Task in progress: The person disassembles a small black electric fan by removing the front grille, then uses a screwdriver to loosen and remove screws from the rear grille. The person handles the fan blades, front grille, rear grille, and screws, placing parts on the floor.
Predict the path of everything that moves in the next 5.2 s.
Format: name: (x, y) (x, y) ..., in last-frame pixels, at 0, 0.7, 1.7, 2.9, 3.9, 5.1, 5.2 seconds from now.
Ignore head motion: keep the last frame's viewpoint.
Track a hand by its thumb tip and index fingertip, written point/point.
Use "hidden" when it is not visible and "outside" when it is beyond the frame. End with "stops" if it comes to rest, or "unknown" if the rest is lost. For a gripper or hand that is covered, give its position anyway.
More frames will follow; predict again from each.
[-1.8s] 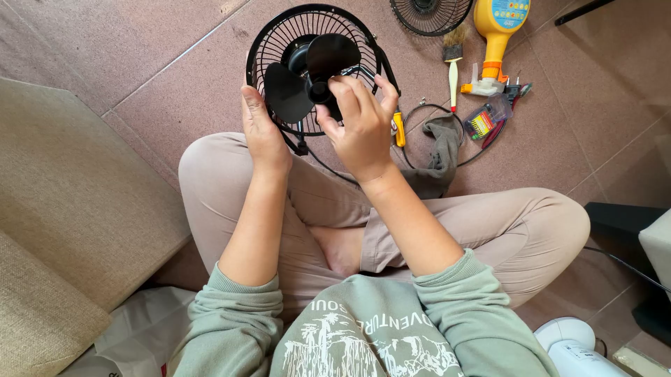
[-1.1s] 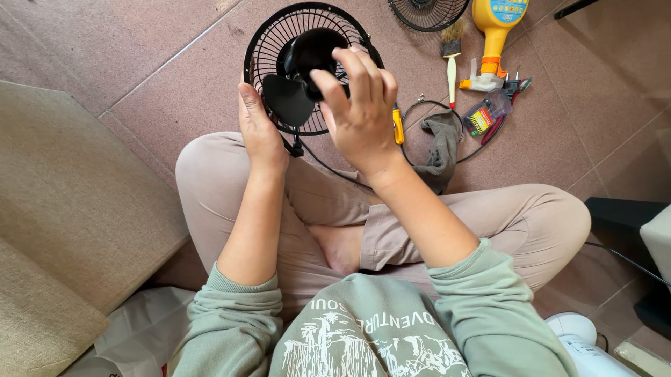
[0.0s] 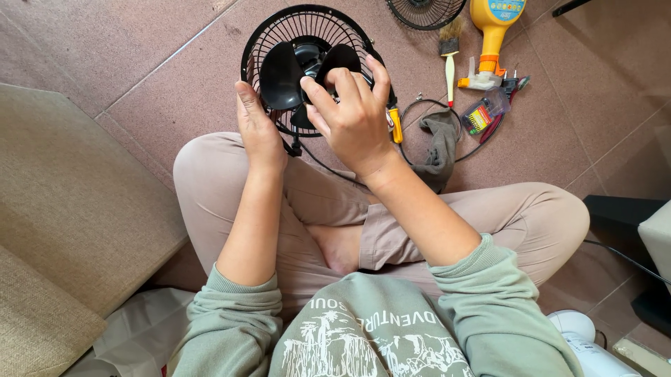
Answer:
small black fan body with rear grille and stand: (309, 70) (274, 55) (292, 53) (290, 60) (306, 81) (319, 67) (318, 68)
black three-blade fan propeller: (308, 84) (280, 57) (296, 55) (295, 62) (309, 81) (326, 70) (326, 72)
round black wire front grille: (426, 4) (426, 4) outside (295, 61) (323, 84) (348, 65) (347, 65)
left hand: (237, 87)/(266, 70) (225, 82)/(229, 64) (244, 74)/(252, 62) (245, 75)/(250, 48) (262, 65)/(284, 55) (318, 77)/(296, 50) (307, 69)/(295, 47)
right hand: (309, 108)/(305, 80) (411, 92)/(412, 89) outside (363, 57)/(357, 50) (364, 80)/(360, 66) (314, 140)/(379, 60) (312, 134)/(378, 61)

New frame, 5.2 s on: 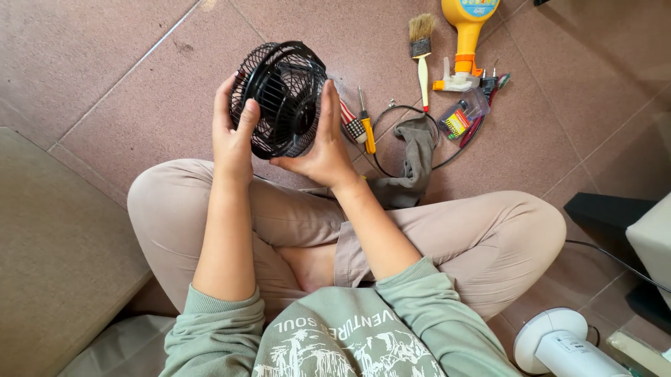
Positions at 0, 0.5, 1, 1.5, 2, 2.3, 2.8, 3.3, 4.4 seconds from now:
small black fan body with rear grille and stand: (267, 97) (255, 97) (234, 117) stops
black three-blade fan propeller: (276, 102) (265, 105) (250, 122) stops
round black wire front grille: (290, 102) (411, 81) (404, 152) (334, 187) (340, 189) (336, 195) (351, 223) (381, 240) (328, 219)
gray cleaning cloth: (414, 160) (414, 160) (414, 160) (407, 143) (385, 174) (344, 217) (400, 215) (363, 248) (357, 268)
left hand: (254, 101)/(240, 75) (239, 99)/(221, 75) (232, 124)/(194, 107) (301, 175)/(306, 166) (308, 182)/(305, 153) (288, 200)/(290, 161) (292, 224)/(302, 183) (306, 245)/(321, 198) (321, 251)/(323, 200)
right hand: (271, 165)/(333, 84) (418, 126)/(422, 85) (462, 187)/(394, 140) (394, 163)/(415, 142) (395, 200)/(404, 188) (354, 236)/(337, 227) (412, 233)/(407, 223) (350, 263)/(340, 250) (337, 291)/(348, 269)

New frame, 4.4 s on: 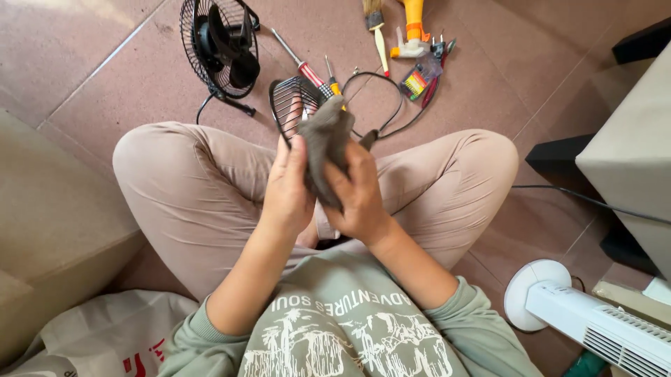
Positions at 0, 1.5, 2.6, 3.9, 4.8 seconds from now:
round black wire front grille: (304, 120) (305, 132) (322, 107) (314, 166) (299, 171)
gray cleaning cloth: (329, 147) (344, 104) (374, 150) (382, 145) (377, 94)
left hand: (297, 142)/(301, 112) (235, 133)/(260, 125) (247, 137)/(271, 111) (230, 168)/(267, 167) (233, 150)/(265, 169)
right hand: (318, 196)/(324, 158) (361, 103)/(358, 95) (412, 156)/(386, 138) (395, 147)/(386, 131) (373, 90)/(373, 86)

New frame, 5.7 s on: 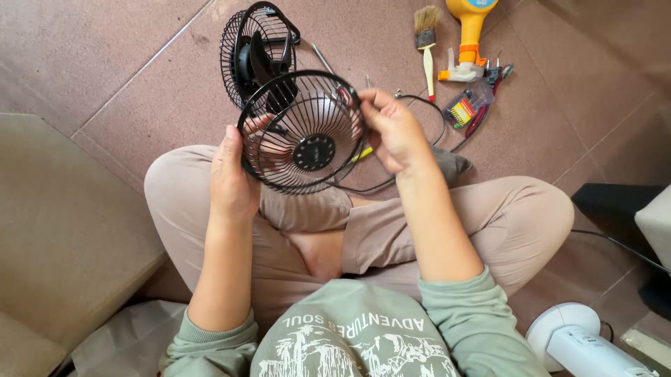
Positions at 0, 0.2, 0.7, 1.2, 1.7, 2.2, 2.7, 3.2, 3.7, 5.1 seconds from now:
small black fan body with rear grille and stand: (258, 58) (258, 58) (260, 66) (260, 70) (260, 70) (261, 69) (262, 69) (260, 68) (265, 70) (259, 74)
round black wire front grille: (303, 133) (310, 101) (293, 79) (285, 59) (282, 60) (285, 53) (278, 48) (274, 49) (279, 58) (270, 67)
left hand: (230, 128)/(265, 117) (228, 97)/(233, 76) (240, 39)/(233, 12) (285, 74)/(243, 24) (302, 86)/(242, 14) (295, 84)/(263, 44) (293, 85)/(266, 55) (292, 81)/(262, 51) (291, 81)/(258, 50) (281, 85)/(227, 34)
right hand: (362, 101)/(353, 100) (352, 54)/(345, 56) (297, 26)/(294, 30) (288, 19)/(286, 21) (283, 21)/(280, 24) (290, 11)/(287, 11) (279, 19)/(285, 9) (275, 14)/(284, 11) outside/(283, 5) (293, 4)/(289, 7)

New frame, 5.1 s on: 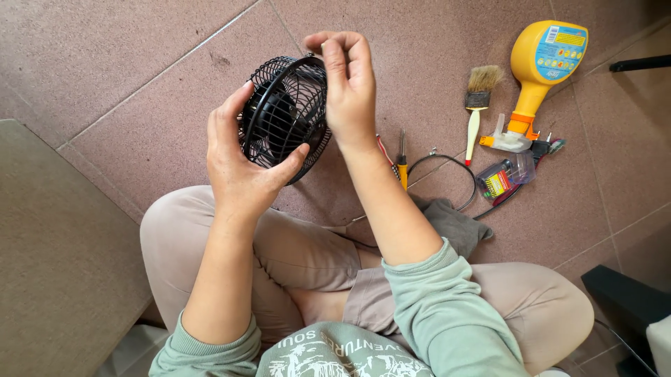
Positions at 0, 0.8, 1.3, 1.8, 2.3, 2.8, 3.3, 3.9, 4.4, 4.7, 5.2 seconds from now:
small black fan body with rear grille and stand: (275, 110) (299, 149) (309, 157) stops
black three-blade fan propeller: (285, 120) (305, 155) (314, 167) stops
round black wire front grille: (291, 123) (305, 165) (316, 175) stops
left hand: (302, 148)/(246, 87) (284, 185)/(284, 109) (301, 199)/(298, 128) (299, 197)/(298, 129) (296, 196)/(295, 130) (298, 199)/(295, 128) (297, 196)/(296, 129) stops
right hand: (331, 47)/(325, 46) (381, 137)/(377, 132) (387, 161)/(388, 154) (388, 159)/(388, 153) (369, 146)/(373, 146) (354, 132)/(361, 133) (360, 139)/(359, 137) (347, 129)/(354, 132) (353, 128)/(355, 131) (357, 113)/(357, 114) (356, 116)/(355, 115)

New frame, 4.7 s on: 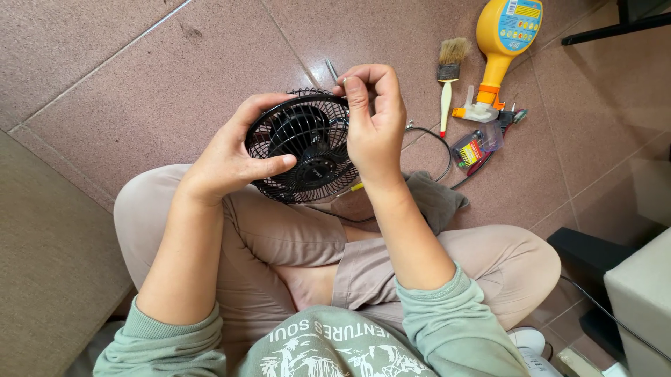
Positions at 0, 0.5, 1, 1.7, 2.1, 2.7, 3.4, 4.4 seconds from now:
small black fan body with rear grille and stand: (301, 132) (301, 132) (299, 131) (301, 137) (288, 124) (291, 118) (324, 153) (332, 168)
black three-blade fan propeller: (307, 143) (307, 144) (305, 144) (305, 147) (286, 128) (287, 123) (324, 173) (326, 179)
round black wire front grille: (308, 151) (307, 150) (306, 150) (305, 151) (285, 131) (288, 128) (329, 175) (335, 212)
left hand: (293, 165)/(290, 101) (295, 165)/(290, 99) (292, 165)/(287, 100) (286, 156)/(281, 96) (253, 125)/(252, 73) (256, 123)/(250, 69) (326, 210)/(324, 147) (330, 223)/(310, 195)
right hand: (350, 81)/(350, 83) (349, 84)/(348, 84) (342, 85)/(342, 87) (329, 92)/(336, 87) (289, 57)/(293, 59) (296, 56)/(295, 56) (368, 149)/(374, 150) (378, 186)/(385, 190)

